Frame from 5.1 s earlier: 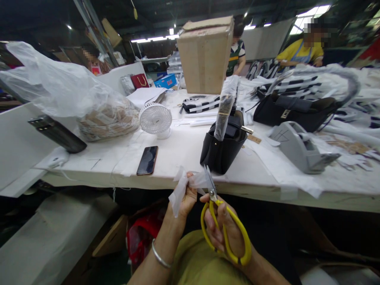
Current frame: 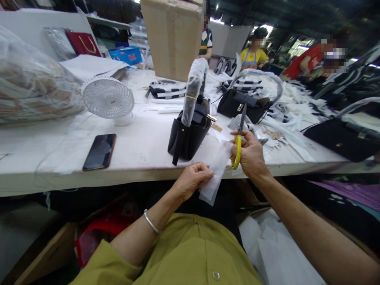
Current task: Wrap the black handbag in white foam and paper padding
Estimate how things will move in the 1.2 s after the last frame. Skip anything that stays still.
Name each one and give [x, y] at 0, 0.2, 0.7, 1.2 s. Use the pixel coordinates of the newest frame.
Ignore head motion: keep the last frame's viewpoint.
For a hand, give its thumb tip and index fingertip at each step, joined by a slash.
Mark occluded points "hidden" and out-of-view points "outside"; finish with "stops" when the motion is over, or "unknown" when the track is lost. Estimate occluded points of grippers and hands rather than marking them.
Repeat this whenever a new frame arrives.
yellow-handled scissors: [239, 140] [238, 142] [237, 163] hidden
narrow translucent foam sleeve: [216, 173] [212, 173] [203, 171] [198, 169]
left hand: [217, 172]/[205, 175] [214, 174]/[207, 170] [196, 171]/[190, 179] [191, 170]/[186, 176]
right hand: [226, 144]/[233, 134] [225, 145]/[231, 137] [226, 163]/[226, 152] unknown

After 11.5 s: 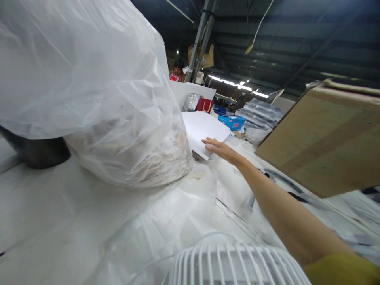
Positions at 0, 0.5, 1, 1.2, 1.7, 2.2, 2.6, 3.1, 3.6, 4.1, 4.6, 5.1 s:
right hand: [204, 146]/[200, 139] [230, 133]/[224, 131] unknown

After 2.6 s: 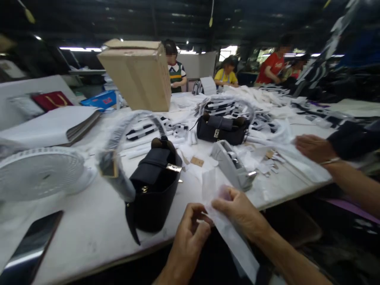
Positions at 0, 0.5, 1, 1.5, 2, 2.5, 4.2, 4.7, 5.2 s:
black handbag with wrapped handle: [154, 186] [154, 186] [154, 186] [154, 186] [143, 193] [142, 194] hidden [155, 184] [155, 184]
narrow translucent foam sleeve: hidden outside outside [104, 281] outside outside hidden [129, 231] [129, 231]
short white foam piece: [229, 226] [191, 255] outside [146, 278] outside outside [249, 249] [322, 281] outside
long wide white foam strip: hidden hidden hidden hidden hidden hidden [328, 186] [329, 233] [213, 273]
left hand: [210, 223]/[209, 215] [143, 250]/[157, 244] [102, 270]/[114, 274] [109, 273]/outside outside outside unknown
right hand: [211, 200]/[216, 200] [176, 241]/[185, 223] [157, 235]/[156, 258] [132, 252]/[142, 243] [109, 275]/[122, 266] [106, 276]/[118, 268] [259, 222]/[257, 218] [316, 226]/[310, 219] [229, 267]/[231, 270]

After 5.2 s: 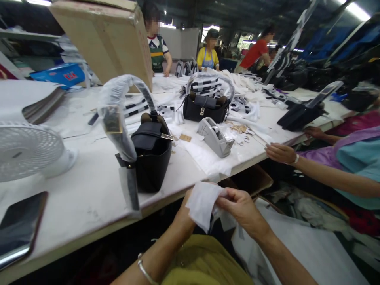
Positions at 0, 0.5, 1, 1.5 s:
short white foam piece: [230, 223] [237, 229] [220, 225] [157, 223]
long wide white foam strip: [204, 202] [209, 205] [178, 213] [131, 228]
left hand: [218, 196]/[218, 189] [196, 178]/[197, 186] [181, 192]/[182, 204] [112, 280]/[144, 223]
right hand: [214, 198]/[215, 202] [224, 197]/[226, 202] [207, 203]/[204, 190] [122, 196]/[137, 189]

